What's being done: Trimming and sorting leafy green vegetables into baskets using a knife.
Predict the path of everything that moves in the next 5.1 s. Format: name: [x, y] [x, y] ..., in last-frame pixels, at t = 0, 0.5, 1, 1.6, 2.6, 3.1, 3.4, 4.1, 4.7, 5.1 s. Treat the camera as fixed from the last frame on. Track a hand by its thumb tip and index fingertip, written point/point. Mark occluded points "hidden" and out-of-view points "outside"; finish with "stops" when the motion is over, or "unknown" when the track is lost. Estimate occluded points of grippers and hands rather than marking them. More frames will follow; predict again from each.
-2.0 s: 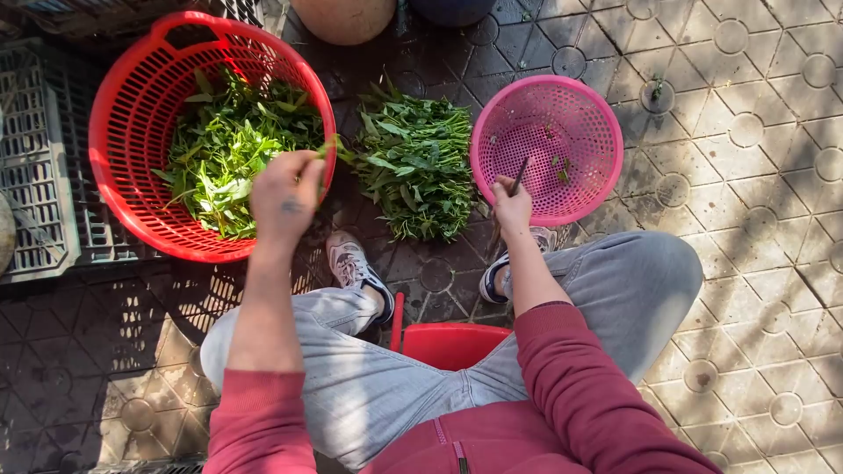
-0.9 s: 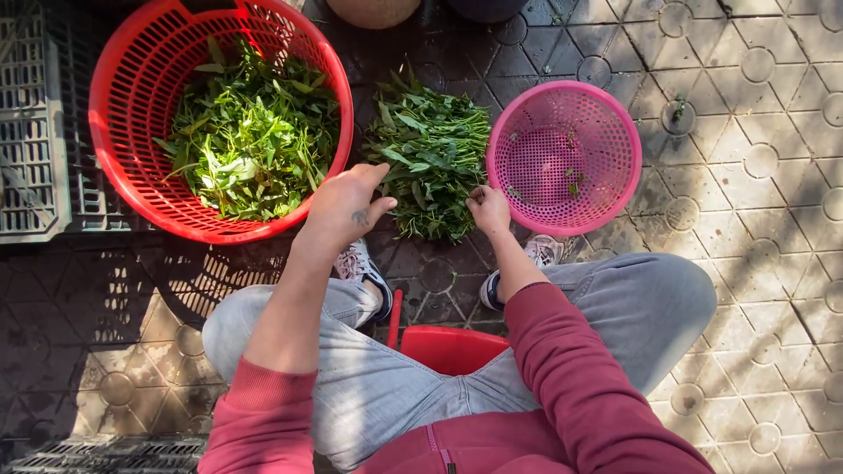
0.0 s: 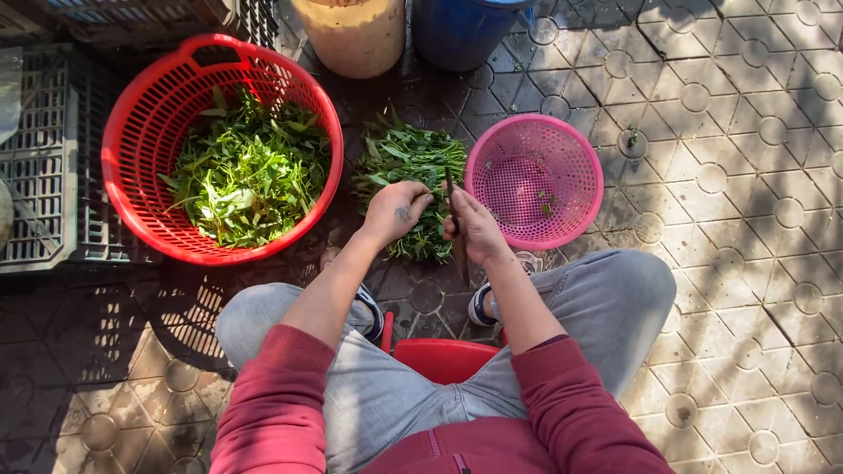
dark slender knife: [457, 226] [504, 239] [464, 225] [470, 225] [466, 243] [460, 215] [465, 201] [462, 223] [489, 223] [462, 228]
leafy green sprig: [432, 211] [346, 177] hidden hidden hidden hidden hidden hidden hidden hidden
leafy green sprig: hidden hidden [445, 231] [426, 213] hidden hidden hidden hidden hidden hidden
leafy green sprig: hidden hidden hidden hidden hidden [424, 220] [425, 208] [417, 197] [416, 218] [424, 210]
left hand: [427, 195]/[431, 199] [348, 182]/[339, 178] [248, 141]/[248, 154] [419, 195]/[419, 202] [348, 172]/[335, 161] [368, 191]/[359, 166] [375, 189]/[371, 167] [400, 196]/[403, 196] [415, 201]/[417, 204] [420, 207]/[422, 214]
right hand: [453, 190]/[442, 184] [511, 200]/[515, 205] [455, 224]/[457, 219] [480, 181]/[452, 192] [458, 243]/[460, 244] [444, 210]/[444, 212] [448, 191]/[449, 196] [479, 179]/[449, 191] [521, 172]/[521, 176] [450, 191]/[444, 181]

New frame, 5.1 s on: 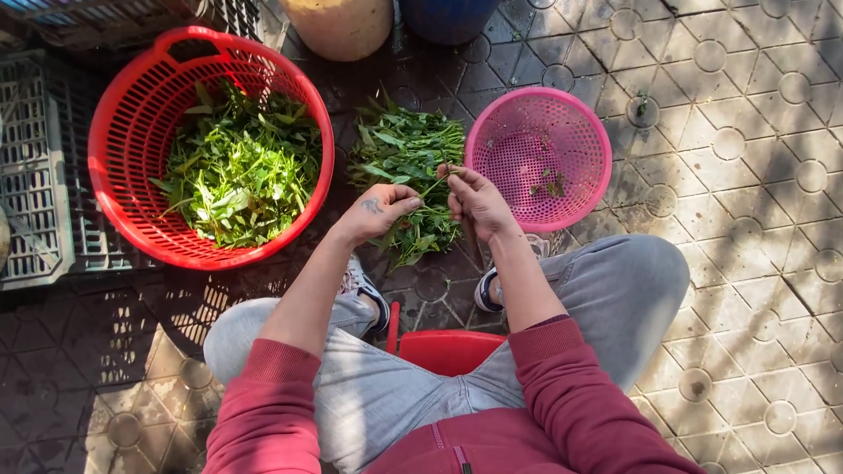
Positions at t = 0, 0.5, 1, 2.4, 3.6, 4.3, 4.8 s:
dark slender knife: [465, 217] [443, 241] [452, 201] hidden [467, 240] [475, 222] [487, 230]
leafy green sprig: [421, 204] [253, 136] hidden hidden hidden hidden hidden
leafy green sprig: hidden [405, 243] [404, 225] hidden hidden hidden hidden
leafy green sprig: hidden hidden hidden hidden [387, 203] [419, 194] [424, 179]
left hand: [418, 199]/[421, 206] [275, 156]/[229, 140] [380, 191]/[371, 207] [295, 162]/[262, 142] [395, 190]/[384, 188] [430, 210]/[425, 188] [425, 205]/[422, 189]
right hand: [449, 179]/[444, 167] [423, 239]/[420, 222] [429, 215]/[435, 206] [418, 243]/[413, 226] [443, 216]/[439, 191] [500, 154]/[497, 166] [433, 184]/[441, 174]

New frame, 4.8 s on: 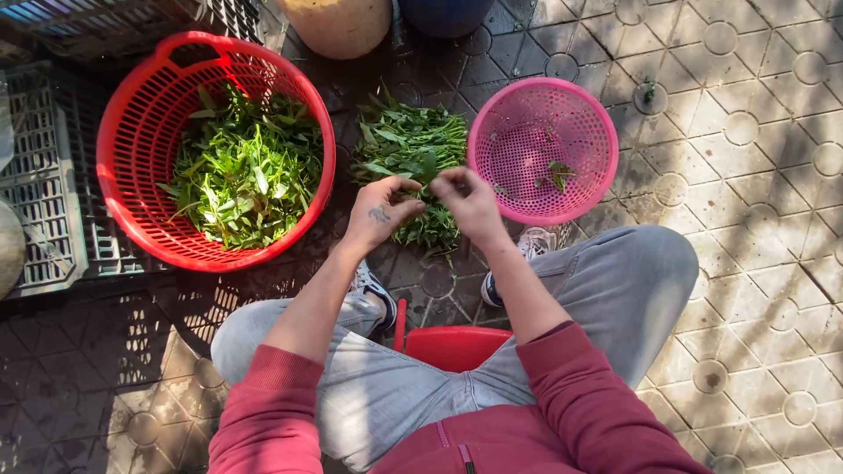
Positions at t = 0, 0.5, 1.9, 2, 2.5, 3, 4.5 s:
dark slender knife: [489, 225] [500, 231] [463, 235] [467, 231] [443, 218] [474, 228] [447, 204]
bunch of leafy greens: [411, 161] [411, 161] [397, 140] [390, 131] stops
leafy green sprig: [421, 178] [281, 149] hidden hidden hidden hidden hidden
leafy green sprig: hidden hidden hidden hidden [423, 232] [418, 219] [322, 181]
left hand: [423, 203]/[421, 187] [279, 188]/[256, 158] [394, 217]/[373, 197] [386, 192]/[365, 169] [363, 203]/[352, 169] [385, 205]/[385, 185] [320, 158]/[334, 162]
right hand: [431, 182]/[439, 172] [499, 183]/[510, 188] [446, 219]/[466, 202] [451, 216]/[471, 204] [445, 224]/[446, 215] [439, 216]/[442, 211] [431, 173]/[429, 170]

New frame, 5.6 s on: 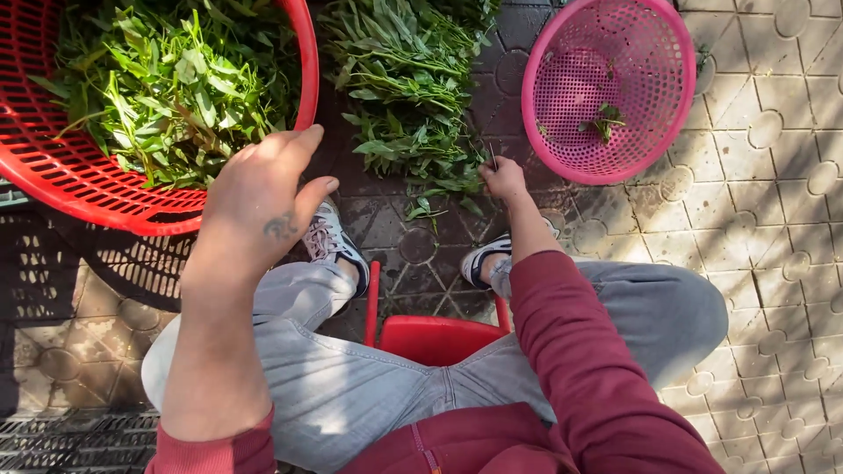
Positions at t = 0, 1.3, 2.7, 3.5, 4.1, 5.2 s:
dark slender knife: [493, 165] [463, 220] [459, 238] [452, 247] [440, 256] [477, 233]
leafy green sprig: hidden hidden [415, 219] [428, 196] hidden hidden
left hand: [329, 179]/[316, 131] [406, 187]/[405, 185] [356, 160]/[354, 124] [427, 180]/[422, 177] [324, 161]/[306, 120] [408, 181]/[400, 172]
right hand: [479, 166]/[483, 171] [508, 134]/[495, 143] [422, 203]/[423, 203] [448, 177]/[444, 171] [445, 232]/[445, 223] [500, 177]/[460, 169]

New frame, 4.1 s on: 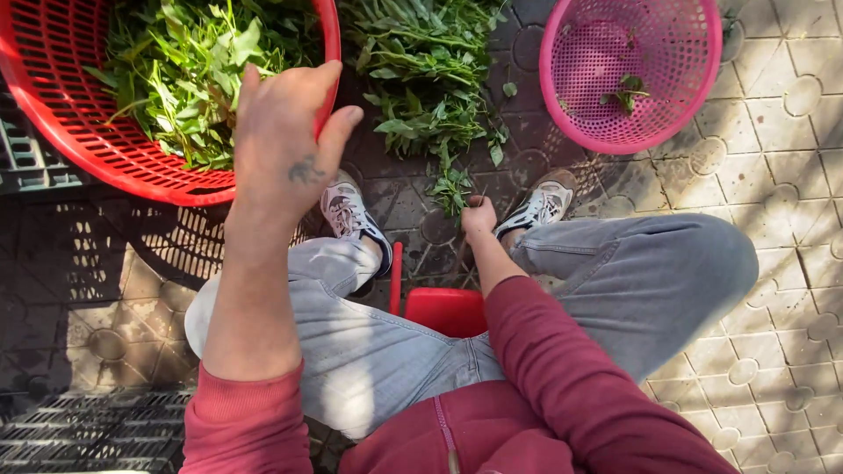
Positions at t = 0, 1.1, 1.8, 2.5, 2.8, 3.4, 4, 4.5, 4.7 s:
dark slender knife: [466, 237] [504, 195] [498, 195] [478, 136] [494, 133] [516, 177] [475, 210] [523, 176] [506, 185]
leafy green sprig: hidden hidden hidden hidden [447, 124] [470, 139] [454, 149] [397, 158] [279, 120]
left hand: [355, 110]/[337, 71] [433, 147]/[426, 140] [292, 104]/[236, 43] [358, 154]/[344, 97] [365, 137]/[361, 90] [454, 155]/[457, 105] [451, 151]/[444, 159] [409, 96]/[424, 107] [262, 67]/[274, 73]
right hand: [470, 212]/[470, 203] [526, 131]/[485, 132] [509, 146]/[513, 145] [467, 126]/[473, 128] [476, 122]/[477, 115] [495, 138]/[490, 133] [471, 127]/[473, 136] [593, 111]/[560, 132] [524, 120]/[524, 119]

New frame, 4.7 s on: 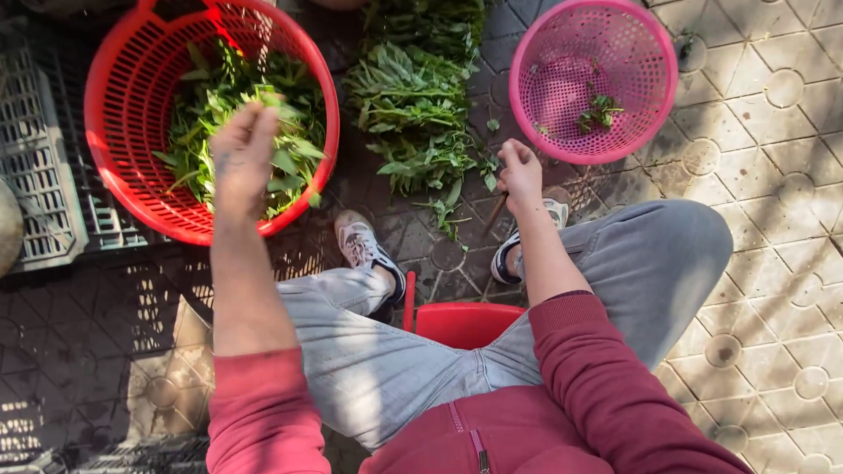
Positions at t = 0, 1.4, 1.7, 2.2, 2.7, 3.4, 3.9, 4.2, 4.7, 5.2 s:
dark slender knife: [501, 200] [484, 208] [471, 212] [487, 190] [499, 149] [480, 135] [466, 183] [457, 215] [508, 194] [462, 198]
leafy green sprig: hidden hidden hidden hidden hidden [422, 128] [431, 159] [418, 167] hidden hidden
left hand: [272, 112]/[282, 117] [421, 159]/[419, 162] [451, 175]/[446, 175] [409, 159]/[407, 168] [320, 122]/[301, 95] [337, 123]/[330, 104] [424, 152]/[420, 150] [417, 152]/[420, 155] [260, 119]/[200, 90] [286, 124]/[261, 94]
right hand: [506, 140]/[508, 141] [482, 143]/[457, 157] [458, 150]/[455, 139] [516, 108]/[503, 126] [483, 143]/[482, 137] [463, 127]/[461, 125] [457, 144]/[455, 140] [432, 153]/[428, 138] [518, 142]/[509, 151] [397, 218]/[382, 202]

